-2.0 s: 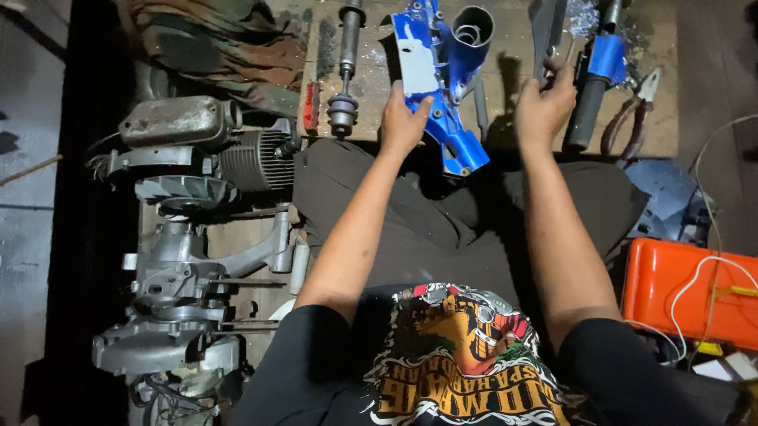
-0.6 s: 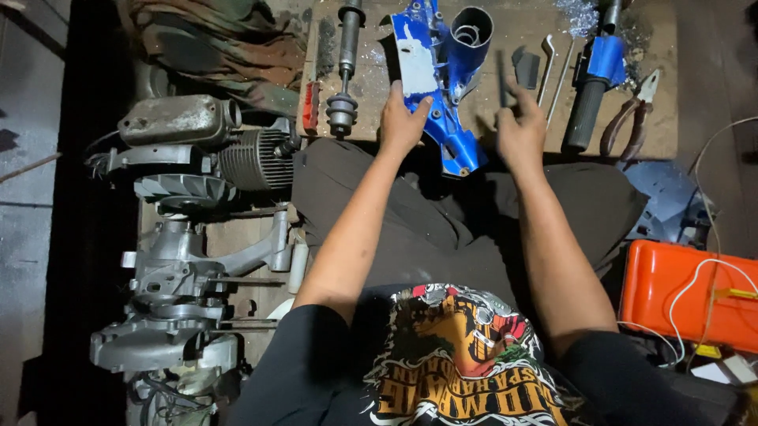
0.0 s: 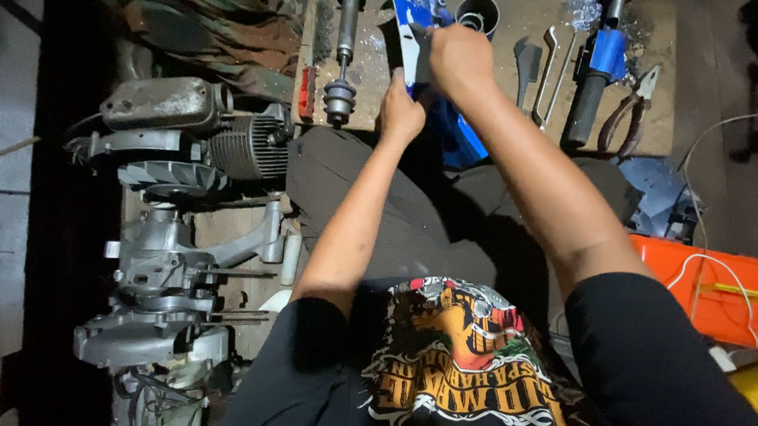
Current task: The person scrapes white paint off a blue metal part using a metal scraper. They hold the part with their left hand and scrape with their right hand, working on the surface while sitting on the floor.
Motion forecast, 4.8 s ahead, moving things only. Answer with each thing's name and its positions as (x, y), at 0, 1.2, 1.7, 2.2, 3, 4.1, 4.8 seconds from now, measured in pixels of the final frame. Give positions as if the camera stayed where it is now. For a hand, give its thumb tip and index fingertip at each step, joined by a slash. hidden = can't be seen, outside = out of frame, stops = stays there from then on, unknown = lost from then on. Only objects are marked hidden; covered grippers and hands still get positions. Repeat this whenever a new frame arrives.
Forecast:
left hand: (437, 83)/(409, 77) (438, 90)/(407, 70) (424, 98)/(404, 67) (436, 92)/(405, 67) (433, 95)/(405, 68) (435, 95)/(406, 65) (421, 100)/(405, 67)
right hand: (444, 46)/(430, 34) (451, 81)/(440, 34) (450, 62)/(436, 33) (444, 55)/(435, 29) (450, 61)/(432, 25) (445, 63)/(436, 35) (455, 57)/(439, 29)

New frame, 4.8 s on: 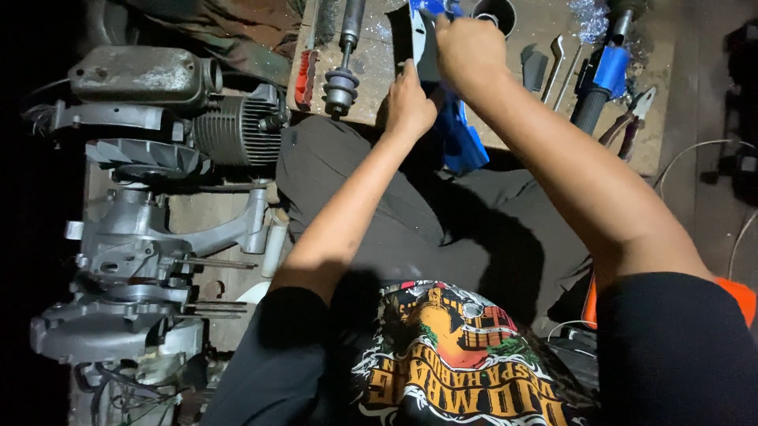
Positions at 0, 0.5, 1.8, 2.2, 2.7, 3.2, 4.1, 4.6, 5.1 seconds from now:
left hand: (422, 96)/(408, 59) (423, 94)/(410, 60) (445, 88)/(413, 56) (429, 93)/(411, 61) (429, 95)/(411, 61) (424, 95)/(410, 56) (424, 96)/(411, 60) (437, 90)/(410, 59) (434, 91)/(408, 59)
right hand: (462, 55)/(449, 24) (456, 54)/(447, 23) (451, 60)/(442, 24) (456, 52)/(449, 30) (452, 52)/(445, 28) (453, 45)/(441, 17) (461, 39)/(451, 18) (457, 46)/(444, 17) (461, 46)/(445, 16)

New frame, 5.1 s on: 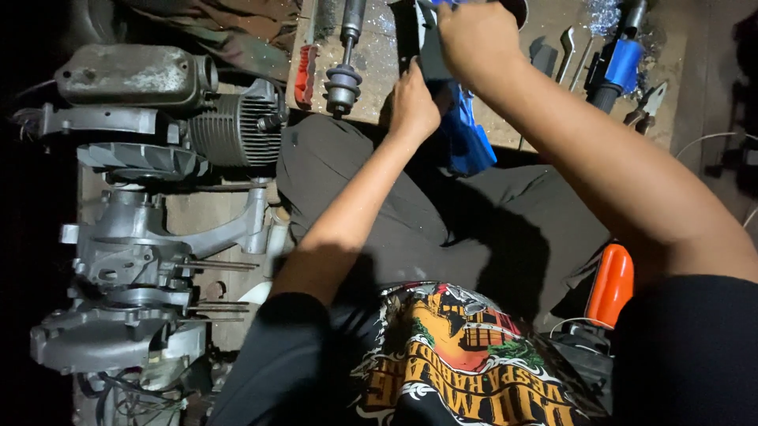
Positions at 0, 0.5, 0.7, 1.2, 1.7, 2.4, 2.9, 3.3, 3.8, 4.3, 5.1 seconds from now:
right hand: (469, 45)/(452, 14) (466, 35)/(449, 2) (469, 45)/(453, 11) (463, 37)/(452, 11) (461, 33)/(447, 4) (465, 39)/(454, 12) (468, 32)/(450, 0) (467, 38)/(452, 4) (474, 39)/(455, 13) (468, 25)/(455, 2) (471, 35)/(457, 6)

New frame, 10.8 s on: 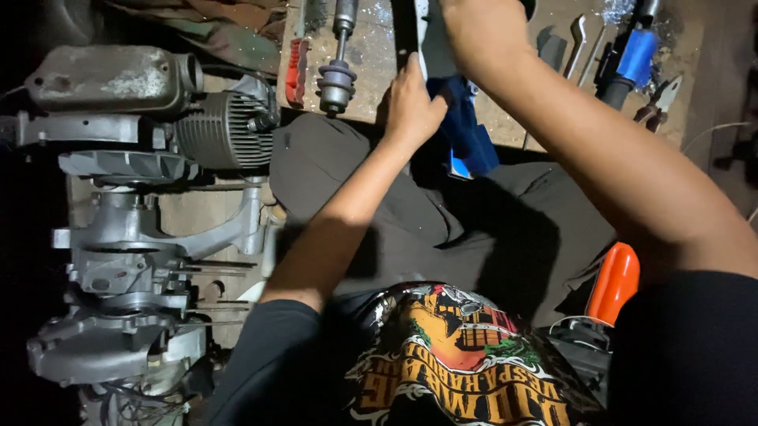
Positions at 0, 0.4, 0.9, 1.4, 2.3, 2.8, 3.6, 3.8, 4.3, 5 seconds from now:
blue metal handlebar housing: (452, 76) (452, 75) (472, 64) (467, 70) (455, 72) (444, 67) (445, 67) (450, 65) (451, 67) (457, 75)
flat metal scraper: hidden hidden (545, 82) (548, 84) (520, 113) stops
black tail comb: (551, 51) (551, 51) (551, 51) (551, 51) (550, 79) (464, 7) (451, 19) (446, 31) (469, 44) (552, 72)
left hand: (435, 96)/(414, 52) (438, 92)/(420, 67) (458, 78)/(432, 50) (453, 80)/(429, 63) (441, 84)/(419, 60) (433, 83)/(413, 67) (431, 78)/(406, 50) (438, 78)/(417, 61) (440, 81)/(419, 63) (444, 83)/(419, 57)
right hand: (463, 28)/outside (456, 17)/(455, 11) (537, 102)/(553, 63) (530, 97)/(541, 91) (540, 88)/(550, 91) (478, 43)/(474, 17) (471, 71)/(473, 37) (476, 75)/(468, 51) (463, 90)/(474, 74) (546, 94)/(558, 76)

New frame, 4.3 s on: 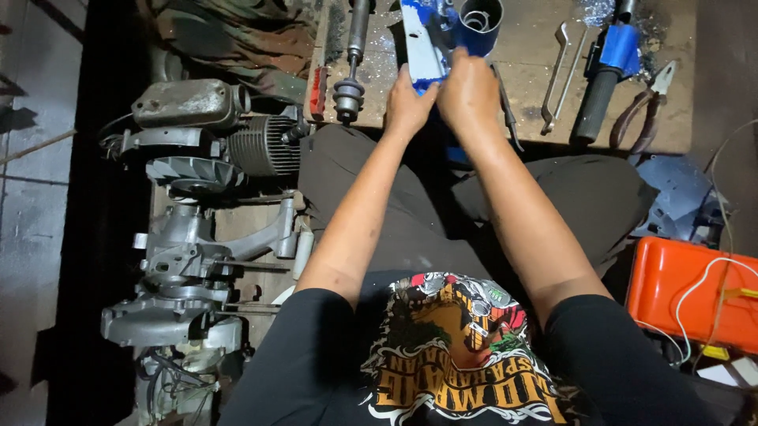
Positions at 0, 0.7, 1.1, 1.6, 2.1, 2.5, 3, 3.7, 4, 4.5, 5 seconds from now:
flat metal scraper: (507, 106) (507, 106) (498, 85) (460, 51) (433, 46) stops
black tail comb: (441, 38) (527, 57) (522, 66) stops
left hand: (434, 83)/(416, 72) (434, 81)/(414, 65) (434, 81)/(416, 66) (434, 82)/(407, 65) (429, 82)/(414, 70) (421, 83)/(409, 64) (429, 81)/(413, 66) (409, 73)/(420, 72) (410, 75)/(417, 74) (411, 82)/(409, 64) (412, 82)/(414, 68)
right hand: (446, 80)/(455, 66) (533, 83)/(542, 66) (492, 98)/(508, 97) (471, 74)/(476, 49) (452, 72)/(440, 34) (443, 67)/(435, 28) (439, 69)/(441, 34) (430, 67)/(441, 35) (429, 66)/(441, 34) (440, 66)/(443, 33) (430, 65)/(441, 34)

